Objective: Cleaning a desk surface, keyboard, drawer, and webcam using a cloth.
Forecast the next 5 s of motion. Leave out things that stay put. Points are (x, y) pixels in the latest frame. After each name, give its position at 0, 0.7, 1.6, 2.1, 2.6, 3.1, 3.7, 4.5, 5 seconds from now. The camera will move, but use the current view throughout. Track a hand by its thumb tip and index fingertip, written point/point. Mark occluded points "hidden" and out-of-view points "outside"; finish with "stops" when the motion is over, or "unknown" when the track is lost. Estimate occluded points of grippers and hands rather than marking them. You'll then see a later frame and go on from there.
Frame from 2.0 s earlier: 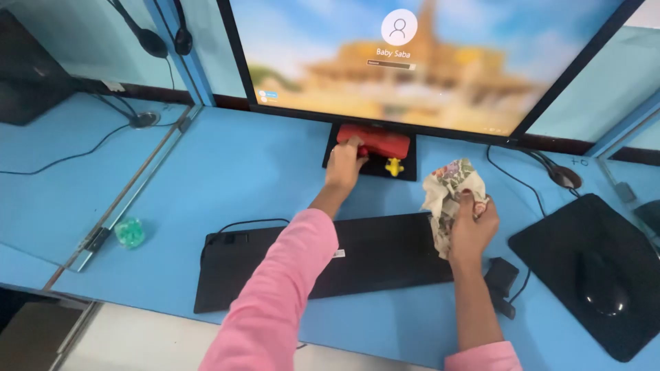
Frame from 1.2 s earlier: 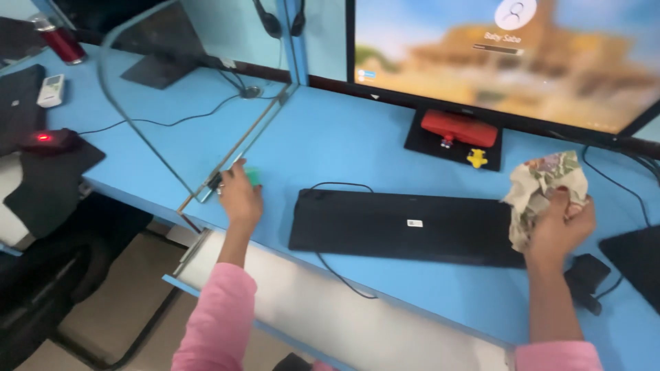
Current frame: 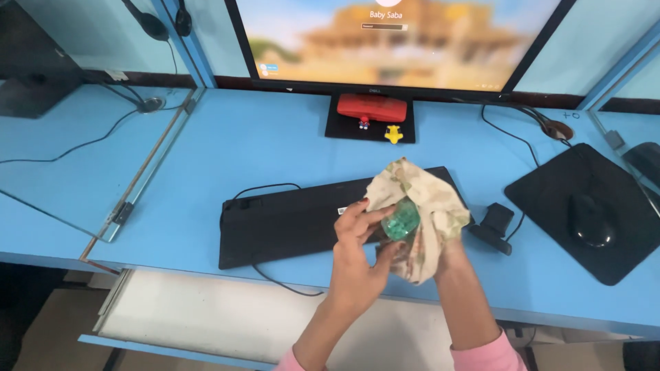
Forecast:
floral cream cloth: (423, 214) (425, 232) (428, 237) (427, 230) (416, 235) (417, 237) (415, 240) (418, 236) (418, 258)
green translucent toy: (401, 220) (388, 215) (408, 224) (401, 219) (399, 221) (398, 222) (382, 214) (382, 223) (396, 231)
left hand: (398, 243)/(367, 201) (394, 236)/(346, 191) (386, 237)/(381, 209) (381, 230)/(386, 218) (374, 233)/(374, 213) (389, 239)/(390, 218) (369, 214)/(371, 213) (375, 226)/(372, 222) (394, 244)/(386, 230)
right hand: (416, 207)/(409, 187) (405, 211)/(394, 194) (400, 212)/(389, 199) (421, 239)/(410, 229) (432, 236)/(420, 227) (435, 235)/(423, 227) (441, 248)/(428, 241) (446, 250)/(431, 245) (424, 197)/(406, 196)

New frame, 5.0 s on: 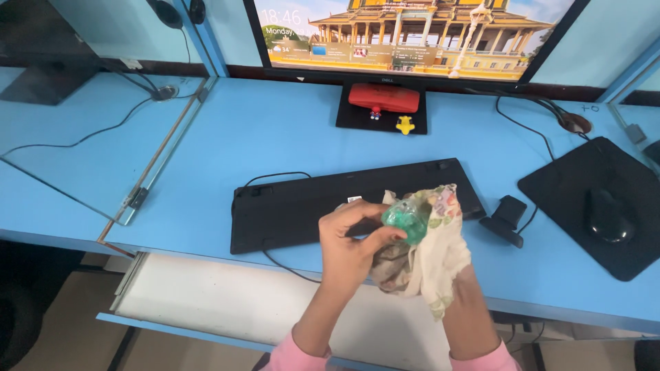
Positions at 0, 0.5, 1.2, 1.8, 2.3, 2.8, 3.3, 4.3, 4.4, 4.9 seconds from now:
floral cream cloth: (427, 249) (426, 233) (421, 221) (414, 221) (496, 149) (507, 152) stops
green translucent toy: (406, 221) (403, 211) (393, 206) (391, 199) (325, 146) (363, 110) (356, 114) (368, 108) stops
small red figurine: (375, 112) (375, 112) (375, 112) (375, 112) (375, 112) (380, 85) (380, 90) (383, 97) (382, 98) (384, 107)
left hand: (404, 233)/(396, 219) (412, 234)/(397, 205) (398, 219)/(386, 198) (395, 214)/(389, 190) (305, 129)/(324, 127) (373, 122)/(361, 92) (366, 125)/(356, 84) (373, 119)/(367, 93) (371, 119)/(367, 92) (374, 123)/(358, 75)
right hand: (436, 187)/(417, 186) (436, 185)/(412, 188) (436, 171)/(412, 166) (423, 172)/(407, 170) (488, 138)/(508, 111) (385, 97)/(382, 86) (382, 99)/(385, 89) (386, 102)/(387, 88) (386, 103)/(384, 90) (409, 93)/(409, 87)

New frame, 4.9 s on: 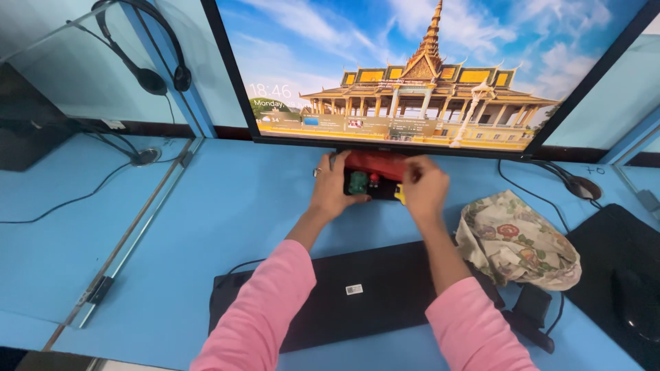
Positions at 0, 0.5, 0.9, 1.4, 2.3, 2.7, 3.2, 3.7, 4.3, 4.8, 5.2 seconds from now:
floral cream cloth: (515, 243) (515, 243) (515, 243) (515, 243) (509, 232) (342, 263) (274, 184) (206, 165) (255, 179) (228, 179) (176, 256)
small yellow toy: (400, 193) (400, 193) (398, 190) (387, 184) stops
left hand: (365, 200)/(346, 150) (366, 198)/(348, 154) (358, 196)/(350, 172) (359, 196)/(352, 172) (279, 263)/(273, 245) (186, 258)/(179, 243) (138, 246)/(147, 232) (115, 244)/(122, 218) (85, 282)/(108, 245) (140, 282)/(129, 242) (147, 289)/(135, 251)
right hand: (402, 169)/(401, 162) (421, 174)/(414, 164) (404, 200)/(404, 187) (389, 194)/(392, 180) (514, 212)/(513, 198) (335, 258)/(327, 231) (267, 200)/(278, 167) (190, 190)/(192, 172) (259, 180)/(260, 151) (225, 198)/(222, 182) (183, 286)/(168, 262)

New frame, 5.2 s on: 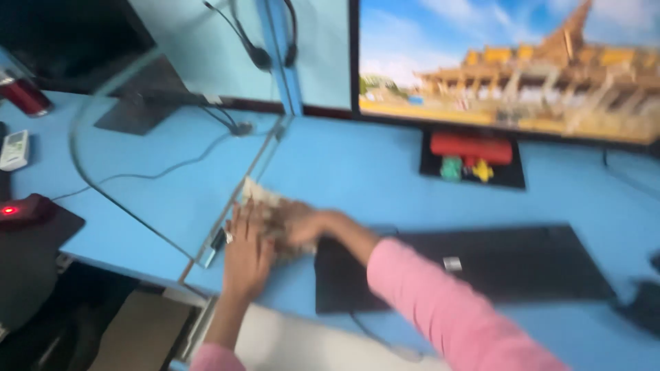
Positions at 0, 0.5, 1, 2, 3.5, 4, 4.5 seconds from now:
floral cream cloth: (270, 218) (381, 158) (270, 204) (272, 205) (347, 128) (263, 171) (380, 168)
left hand: (272, 238)/(259, 206) (276, 234)/(266, 208) (271, 233)/(255, 203) (267, 230)/(251, 201) (269, 218)/(252, 191) (267, 220)/(248, 188) (275, 228)/(264, 195)
right hand: (280, 245)/(265, 223) (371, 172)/(379, 146) (273, 233)/(255, 207) (274, 241)/(260, 211) (333, 128)/(344, 109) (258, 197)/(251, 182) (367, 169)/(362, 141)

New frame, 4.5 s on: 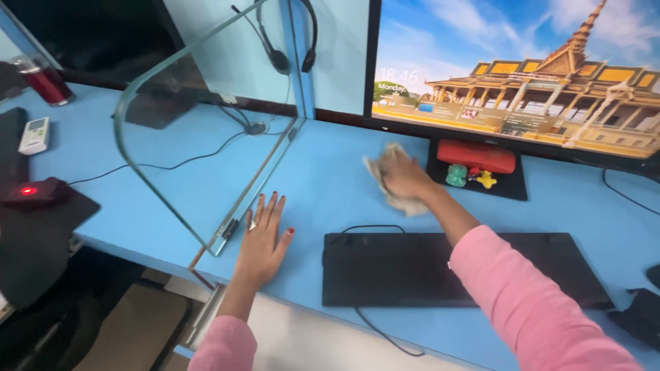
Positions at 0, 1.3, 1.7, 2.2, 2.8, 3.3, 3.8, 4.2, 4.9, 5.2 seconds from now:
floral cream cloth: (396, 179) (367, 194) (387, 182) (399, 162) (295, 172) (371, 195) (425, 208) (532, 226) (438, 200) (490, 226)
left hand: (292, 229)/(283, 197) (291, 225)/(282, 206) (292, 227)/(285, 209) (286, 229)/(278, 210) (283, 227)/(276, 200) (278, 226)/(271, 199) (318, 233)/(308, 209) (314, 230)/(304, 210) (315, 229)/(307, 210) (267, 233)/(280, 209)
right hand: (382, 180)/(379, 153) (363, 205)/(361, 184) (376, 195)/(380, 170) (385, 167)/(404, 145) (283, 193)/(285, 164) (367, 213)/(352, 185) (421, 226)/(419, 197) (514, 233)/(507, 208) (434, 222)/(422, 194) (486, 247)/(475, 213)

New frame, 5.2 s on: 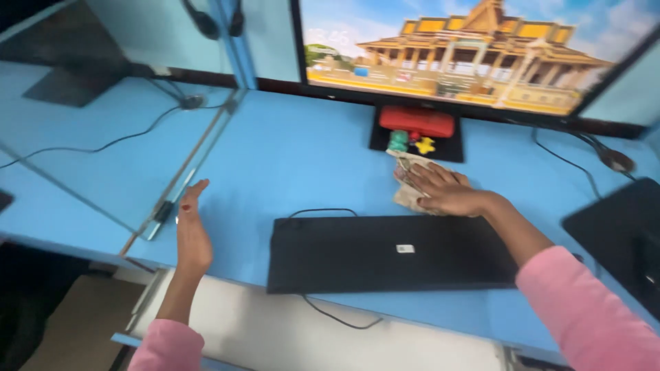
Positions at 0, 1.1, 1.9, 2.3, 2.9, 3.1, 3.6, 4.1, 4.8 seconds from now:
floral cream cloth: (423, 182) (215, 275) (528, 283) (538, 260) (509, 224) (477, 201) (455, 140) (436, 186) (281, 243)
black keyboard: (404, 254) (404, 254) (419, 247) (418, 235) (389, 212) (366, 195) (299, 185) (133, 209) (134, 204)
left hand: (180, 204)/(200, 180) (164, 218)/(156, 193) (301, 283)/(279, 254) (276, 254)/(256, 234) (258, 213)/(243, 190) (239, 190)/(235, 188) (129, 256)/(128, 248) outside outside
right hand: (419, 203)/(410, 171) (214, 286)/(198, 275) (541, 249)/(556, 233) (554, 235)/(563, 220) (524, 203)/(526, 185) (488, 176)/(493, 155) (479, 119)/(489, 82) (430, 200)/(436, 178) (295, 236)/(281, 234)

